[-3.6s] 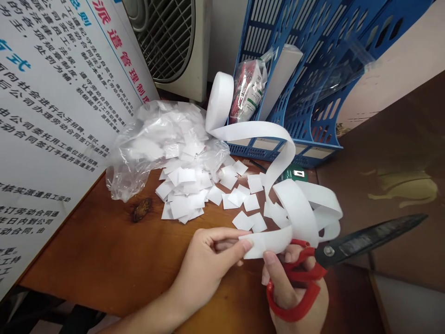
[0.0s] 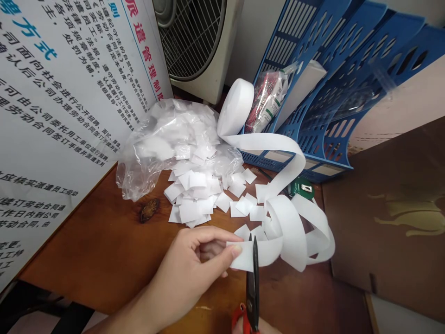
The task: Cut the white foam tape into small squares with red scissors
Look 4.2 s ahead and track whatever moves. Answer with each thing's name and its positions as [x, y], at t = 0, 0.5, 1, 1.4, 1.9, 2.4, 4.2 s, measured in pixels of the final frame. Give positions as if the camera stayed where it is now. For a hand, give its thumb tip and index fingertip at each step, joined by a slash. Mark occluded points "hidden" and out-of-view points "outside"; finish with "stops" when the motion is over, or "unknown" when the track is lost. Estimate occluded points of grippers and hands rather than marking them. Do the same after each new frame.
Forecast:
long white foam tape strip: [285, 199] [284, 197] [284, 197] [284, 197] [298, 202] [296, 212] hidden
small white foam tape square: [241, 256] [233, 249] [199, 190] [189, 173] [179, 171] [192, 181] [240, 211]
left hand: [244, 249]/[248, 242] [232, 241]/[233, 239] [193, 193]/[188, 189] [192, 179]/[194, 178] [182, 172]/[179, 168] [189, 183]/[185, 176] [239, 216]/[243, 220]

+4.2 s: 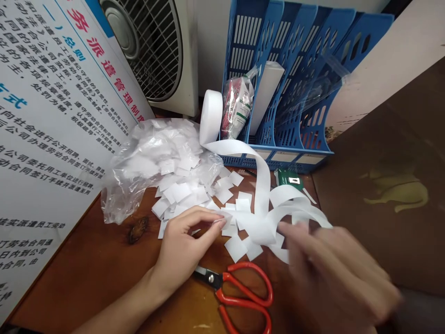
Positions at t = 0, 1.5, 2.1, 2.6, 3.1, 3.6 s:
long white foam tape strip: hidden [275, 181] [271, 202] [266, 208] [262, 197] [258, 202]
small white foam tape square: [222, 216] [182, 218] [217, 238] [227, 248] [224, 238] [222, 239]
left hand: [222, 222]/[226, 225] [191, 215]/[189, 210] [221, 237]/[221, 240] [236, 249]/[237, 250] [232, 236]/[228, 220] [229, 238]/[227, 220]

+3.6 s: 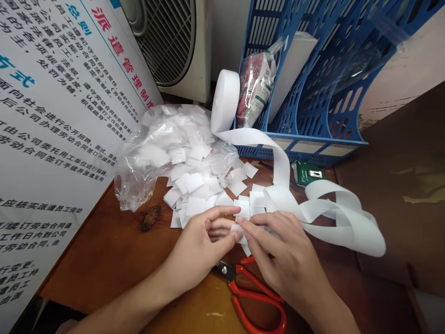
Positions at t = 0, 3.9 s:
small white foam tape square: [237, 232] [233, 247]
left hand: [246, 232]/[242, 213] [234, 242]/[236, 239]

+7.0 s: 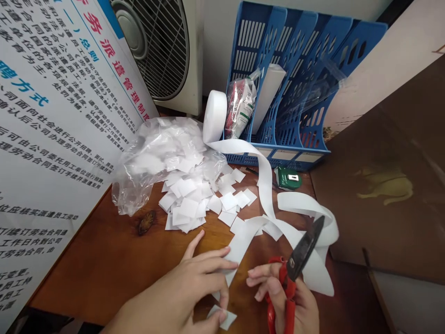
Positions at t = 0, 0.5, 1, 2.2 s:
red-handled scissors: [291, 273] [296, 274] hidden [317, 264]
long white foam tape strip: [271, 218] [272, 218] [267, 204] [264, 201]
small white foam tape square: [222, 317] [232, 290] [240, 257] [233, 258]
left hand: [219, 321]/[227, 323] [225, 289]/[233, 297] [234, 246]/[228, 258] [235, 254]/[237, 242]
right hand: [267, 272]/[258, 278] [271, 271]/[264, 286] unknown

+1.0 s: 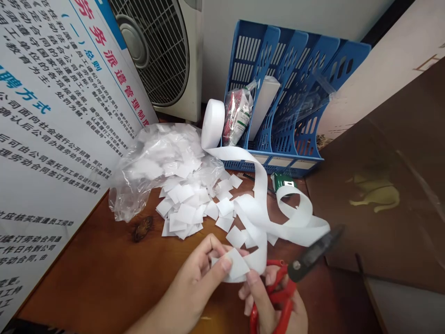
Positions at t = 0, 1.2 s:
left hand: [230, 253]/[225, 265] [231, 261]/[234, 248]

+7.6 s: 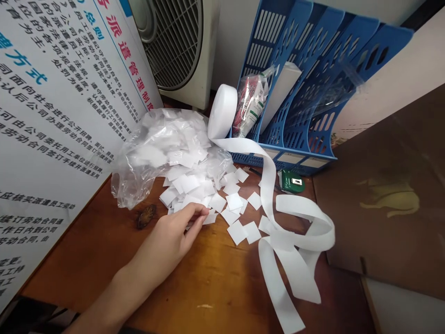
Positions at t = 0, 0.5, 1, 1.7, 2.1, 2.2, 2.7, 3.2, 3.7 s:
red-handled scissors: hidden hidden hidden [269, 216] [254, 224] [255, 223] [263, 225] stops
long white foam tape strip: [275, 225] hidden hidden [274, 192] [275, 198] stops
small white foam tape square: [208, 216] [198, 187] [190, 184] [239, 263] [246, 248] [247, 246] [251, 246] [251, 248] [246, 248]
left hand: [204, 218]/[208, 217] [194, 197]/[198, 194] [185, 187]/[191, 186] [238, 251]/[234, 222] [249, 243]/[237, 223] [249, 243]/[237, 223] [250, 234]/[239, 228] [253, 245]/[248, 234] [250, 241]/[247, 238]

